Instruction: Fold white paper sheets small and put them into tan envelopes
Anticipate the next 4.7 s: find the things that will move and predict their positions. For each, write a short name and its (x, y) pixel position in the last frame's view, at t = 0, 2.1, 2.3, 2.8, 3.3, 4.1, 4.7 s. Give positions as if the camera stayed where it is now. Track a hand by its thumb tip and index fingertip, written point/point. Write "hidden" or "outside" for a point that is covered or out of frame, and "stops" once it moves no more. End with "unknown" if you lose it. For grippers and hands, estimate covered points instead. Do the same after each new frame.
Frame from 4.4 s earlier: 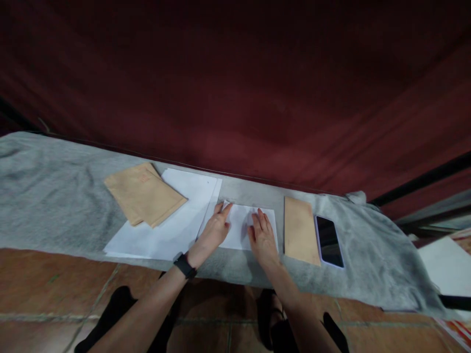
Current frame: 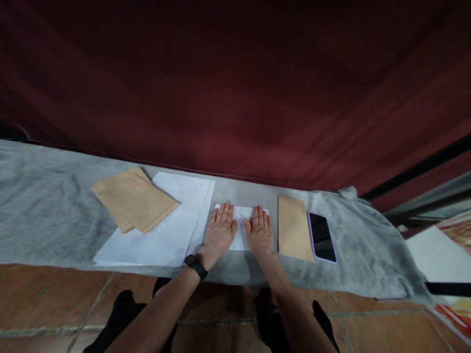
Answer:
right hand: (246, 221)/(256, 209) (242, 238)/(246, 222) (243, 240)/(244, 223) (249, 244)/(250, 226) (250, 249)/(257, 228) (248, 261)/(261, 237) (242, 234)/(245, 219)

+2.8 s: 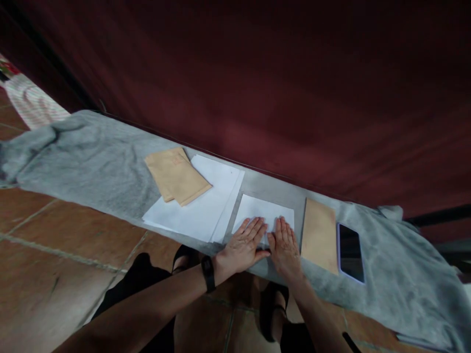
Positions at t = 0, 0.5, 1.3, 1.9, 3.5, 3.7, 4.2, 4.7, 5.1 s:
folded white paper sheet: (265, 221) (265, 221) (265, 221) (266, 217) (271, 223) (273, 225) (285, 204) (284, 210) (268, 211)
left hand: (269, 255)/(267, 228) (269, 256)/(267, 228) (257, 254)/(253, 225) (261, 228)/(266, 212) (250, 209)/(247, 208) (250, 210)/(248, 210) (259, 197)/(257, 198) (274, 217)/(272, 212) (254, 216)/(251, 202)
right hand: (271, 238)/(275, 221) (272, 243)/(282, 225) (269, 254)/(284, 234) (267, 227)/(270, 213) (243, 240)/(256, 217) (241, 241)/(255, 217) (286, 220)/(283, 205) (308, 217)/(297, 207) (297, 222)/(299, 215)

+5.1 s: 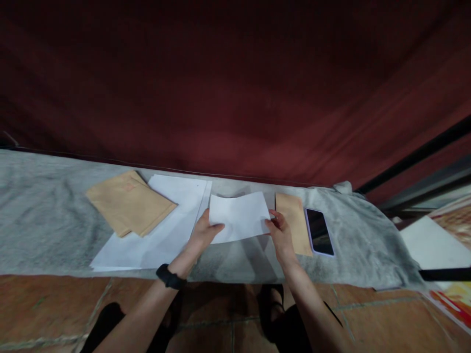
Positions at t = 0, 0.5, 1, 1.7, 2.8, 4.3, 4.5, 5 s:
folded white paper sheet: (238, 217) (237, 226) (235, 224) (237, 225) (237, 226) (235, 243) (237, 233) (240, 226)
left hand: (225, 226)/(221, 212) (221, 229)/(215, 208) (232, 234)/(236, 217) (233, 227)/(232, 211) (236, 233)/(229, 215) (225, 244)/(237, 232) (223, 241)/(233, 233) (225, 234)/(227, 229)
right hand: (266, 220)/(268, 213) (259, 229)/(259, 216) (236, 231)/(238, 216) (243, 223)/(248, 209) (260, 221)/(263, 214) (250, 273)/(238, 261) (259, 252)/(249, 240) (256, 233)/(255, 223)

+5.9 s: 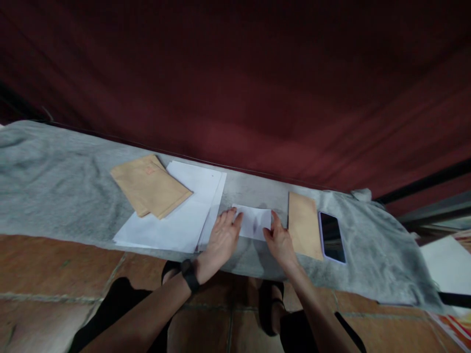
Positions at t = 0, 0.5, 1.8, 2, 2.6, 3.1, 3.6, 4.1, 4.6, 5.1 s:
left hand: (239, 229)/(245, 216) (268, 267)/(266, 236) (248, 257)/(245, 230) (247, 256)/(242, 228) (247, 254)/(240, 228) (247, 243)/(244, 229) (243, 229)/(252, 214) (245, 225)/(243, 206) (247, 230)/(249, 211) (260, 254)/(266, 238)
right hand: (268, 229)/(271, 212) (269, 229)/(273, 213) (250, 250)/(260, 228) (251, 248)/(263, 228) (253, 243)/(264, 227) (263, 235)/(264, 225) (248, 223)/(250, 211) (257, 225)/(264, 211) (259, 225)/(265, 209) (258, 225)/(252, 214)

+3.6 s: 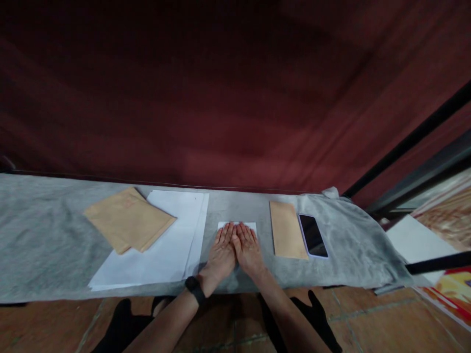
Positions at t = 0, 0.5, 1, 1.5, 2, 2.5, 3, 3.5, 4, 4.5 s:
left hand: (232, 246)/(238, 229) (232, 241)/(229, 223) (234, 245)/(234, 227) (250, 267)/(253, 250) (254, 257)/(260, 245) (253, 242)/(257, 231) (247, 239)/(251, 226) (240, 243)/(243, 227) (239, 245)/(233, 226) (241, 249)/(231, 226)
right hand: (234, 239)/(235, 227) (244, 239)/(249, 224) (245, 238)/(249, 222) (244, 238)/(238, 230) (264, 220)/(254, 222) (265, 222)/(254, 229) (252, 237)/(246, 230) (247, 241)/(244, 229) (246, 242)/(250, 225) (248, 240)/(251, 223)

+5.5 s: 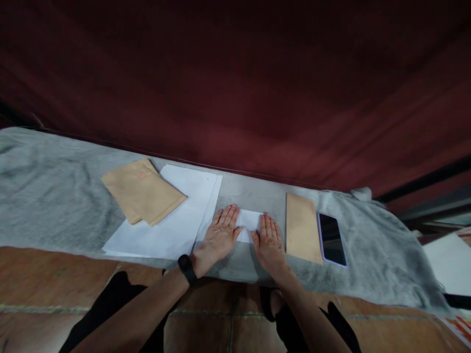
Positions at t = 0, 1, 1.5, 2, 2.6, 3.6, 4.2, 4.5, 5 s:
folded white paper sheet: (248, 225) (247, 224) (248, 223) (249, 224) (247, 225) (247, 225) (248, 225) (248, 224) (250, 213)
left hand: (240, 228)/(239, 211) (259, 249)/(255, 223) (248, 240)/(253, 222) (249, 238)/(251, 220) (244, 231)/(237, 210) (258, 264)/(259, 246) (244, 243)/(249, 225) (238, 240)/(247, 230) (242, 219)/(243, 200)
right hand: (254, 234)/(262, 217) (260, 232)/(266, 218) (246, 234)/(250, 218) (251, 232)/(257, 216) (254, 231)/(265, 214) (250, 238)/(248, 220) (257, 233)/(264, 217) (261, 231)/(264, 216) (263, 226)/(257, 216)

